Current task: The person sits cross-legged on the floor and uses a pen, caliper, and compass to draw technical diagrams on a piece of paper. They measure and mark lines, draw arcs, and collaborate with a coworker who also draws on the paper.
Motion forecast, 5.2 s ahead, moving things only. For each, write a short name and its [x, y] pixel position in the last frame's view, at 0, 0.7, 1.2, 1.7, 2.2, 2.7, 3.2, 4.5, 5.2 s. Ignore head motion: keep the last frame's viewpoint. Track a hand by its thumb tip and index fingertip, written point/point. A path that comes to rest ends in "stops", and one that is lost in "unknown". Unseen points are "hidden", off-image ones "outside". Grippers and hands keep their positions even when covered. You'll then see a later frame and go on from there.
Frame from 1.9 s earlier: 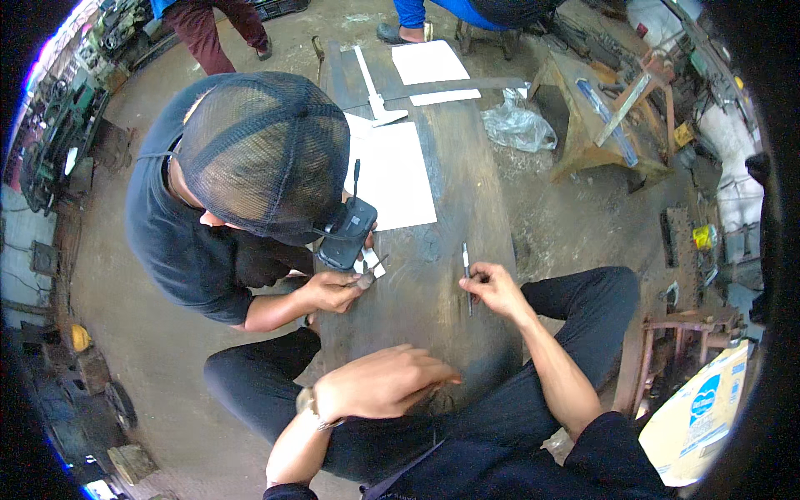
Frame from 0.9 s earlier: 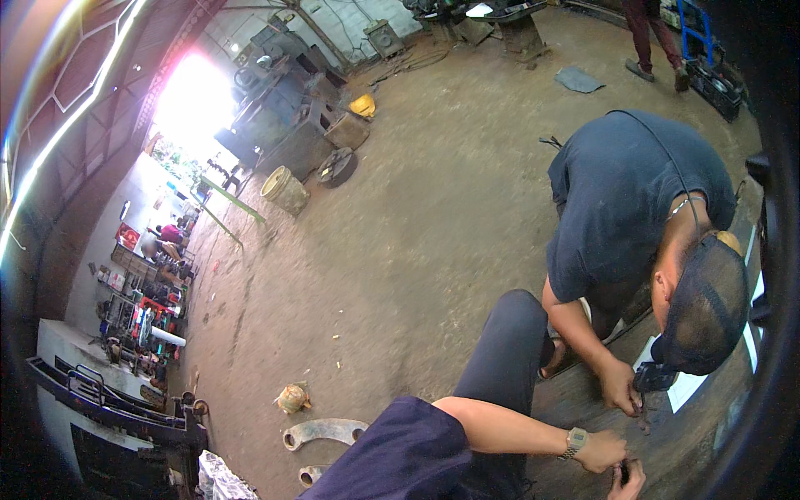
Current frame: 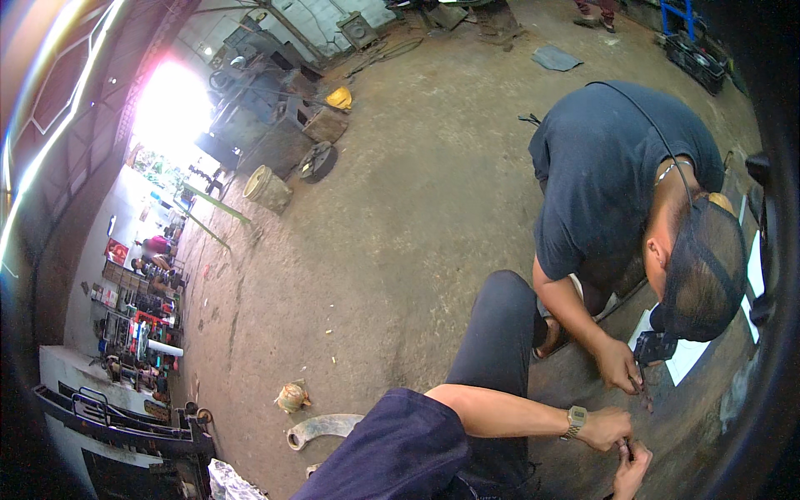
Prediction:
black pen: [628, 450] [605, 433] [606, 436] [606, 435] stops
left hand: [610, 444]/[614, 439] [598, 429]/[600, 424] [601, 435]/[602, 429] [602, 434]/[603, 426] [600, 432]/[605, 425] [598, 433]/[603, 428] [606, 433]/[610, 427] [601, 433]/[603, 426] [607, 422]/[609, 415]
right hand: [624, 443]/[628, 439] [602, 435]/[603, 427] [603, 439]/[605, 431] [605, 438]/[607, 430] [605, 437]/[608, 430] [604, 438]/[607, 430] [605, 439]/[607, 431] stops

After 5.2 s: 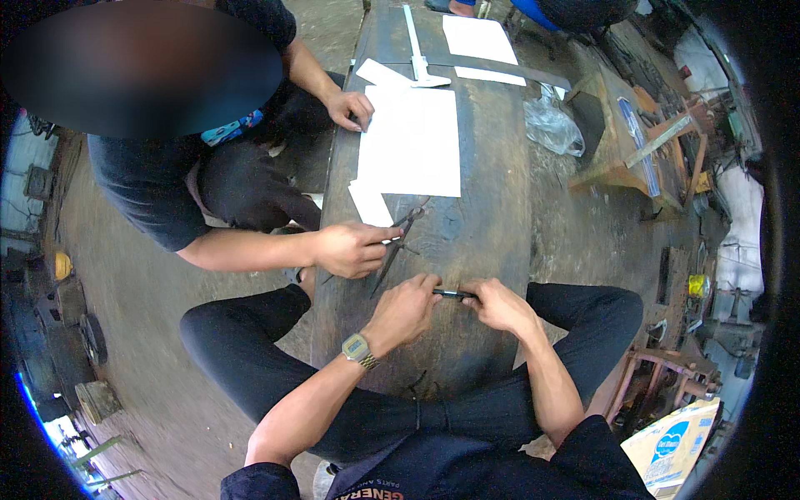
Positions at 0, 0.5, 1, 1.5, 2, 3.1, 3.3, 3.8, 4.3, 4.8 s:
black pen: [452, 294] [461, 265] [419, 268] [439, 313] [432, 297] [508, 294] [507, 291] [498, 295] [492, 295] [492, 292]
folded white paper strip: [371, 206] [371, 206] [371, 206] [379, 225] [375, 212] [451, 251] [455, 252] [452, 242] [450, 235] [449, 232]
metal divider compass: [398, 240] [395, 239] [419, 254] [472, 319] [472, 319] [472, 319] [472, 319] [472, 319] hidden hidden
left hand: [437, 295]/[433, 287] [367, 226]/[371, 216] [392, 246]/[395, 223] [375, 210]/[398, 191] [361, 217]/[365, 203] [442, 260]/[441, 241] [447, 264]/[447, 242] [446, 253]/[440, 241] [443, 249]/[433, 237] [443, 247]/[436, 225]
right hand: [464, 302]/[462, 292] [434, 287]/[437, 256] [400, 277]/[399, 248] [442, 322]/[440, 313] [442, 309]/[449, 301] [471, 278]/[484, 270] [472, 275]/[485, 267] [466, 273]/[486, 267] [458, 269]/[480, 265] [459, 268]/[478, 261]

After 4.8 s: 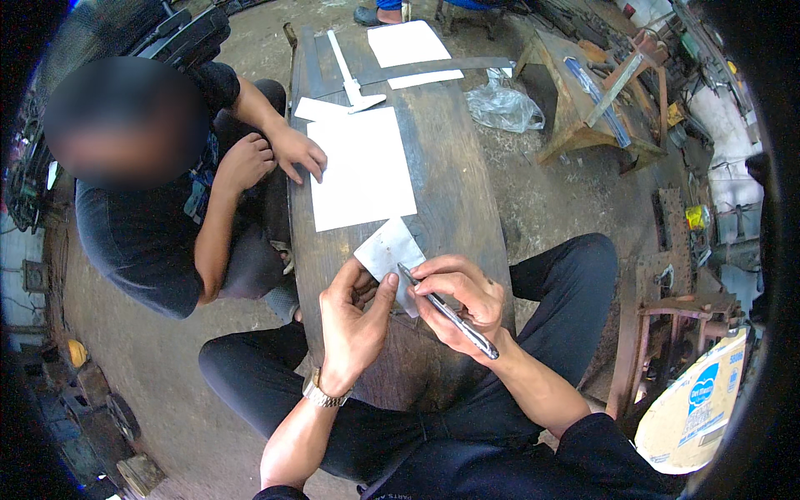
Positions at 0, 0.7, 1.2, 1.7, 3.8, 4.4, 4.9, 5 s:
black pen: [448, 310] [454, 313] [466, 289] [470, 278] [489, 263] [457, 287] [514, 240] [497, 242]
folded white paper strip: [392, 261] [398, 263] [409, 259] [410, 274] [430, 269] [415, 254] [405, 254] [405, 263]
left hand: [393, 276]/[383, 255] [390, 273]/[393, 261] [403, 279]/[398, 258] [405, 284]/[403, 269] [421, 304]/[436, 283] [402, 275]/[392, 263] [373, 249]/[369, 242] [376, 253]/[370, 246]
right hand: [411, 294]/[424, 284] [419, 295]/[425, 283] [421, 279]/[435, 265] [424, 288]/[436, 270] [468, 272]/[456, 257] [421, 280]/[426, 267] [488, 235]/[477, 224] [471, 246]/[466, 235]

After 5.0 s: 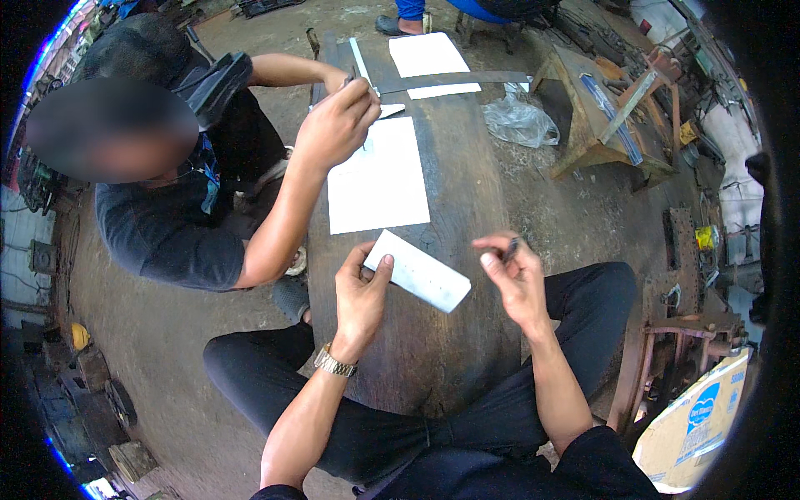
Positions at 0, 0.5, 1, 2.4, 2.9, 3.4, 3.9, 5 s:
black pen: [508, 254] [471, 263] [428, 196] [454, 190] stops
folded white paper strip: [418, 270] [418, 281] [409, 236] [373, 205] [372, 206] [373, 205] [373, 204] [387, 219]
left hand: [390, 259]/[383, 252] [389, 254]/[388, 244] [384, 203]/[384, 201] [362, 187]/[359, 180] [357, 183]/[354, 174] [359, 180]/[355, 173] [359, 181]/[355, 174] [368, 210]/[358, 198]
right hand: [482, 256]/[478, 246] [440, 279]/[439, 280] [411, 208]/[416, 215] [444, 184]/[433, 197] stops

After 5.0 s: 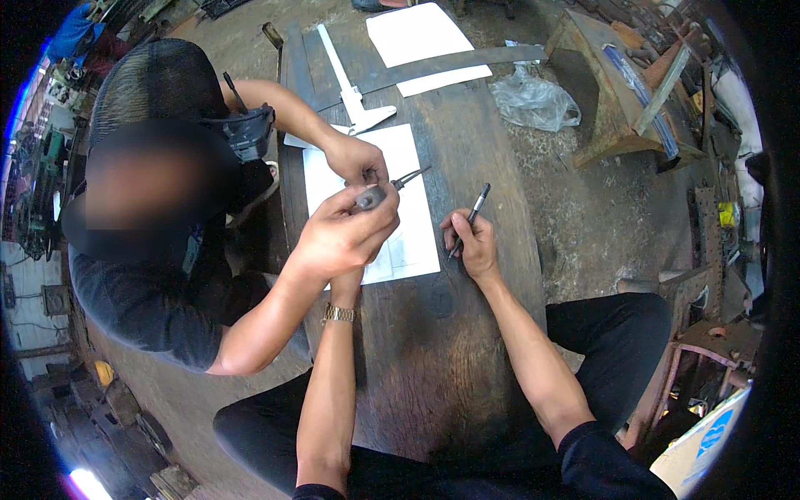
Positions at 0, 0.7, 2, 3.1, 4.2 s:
left hand: [367, 243]/[353, 227] [358, 262]/[353, 243] [401, 279]/[388, 245] [404, 283]/[389, 244] [381, 276]/[382, 244]

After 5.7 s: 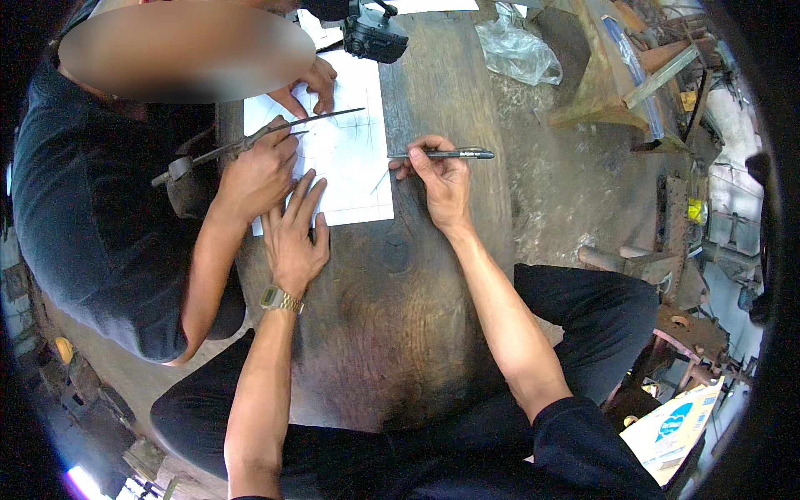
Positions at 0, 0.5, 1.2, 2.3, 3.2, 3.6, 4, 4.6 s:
black pen: [441, 154] [442, 157] [454, 159] [447, 169] [481, 128] [470, 134] [474, 135] [431, 140]
left hand: [319, 216]/[322, 181] [317, 216]/[324, 182] [318, 219]/[321, 185] [314, 221]/[318, 190] [308, 227]/[306, 200] [310, 241]/[298, 207] [295, 266]/[302, 233] [310, 264]/[311, 228]
right hand: [413, 152]/[410, 146] [410, 154]/[408, 147] [428, 149]/[423, 140] [420, 152]/[412, 141] [466, 102]/[457, 97] [454, 105]/[450, 99] [455, 108]/[451, 104] [410, 116]/[408, 106]

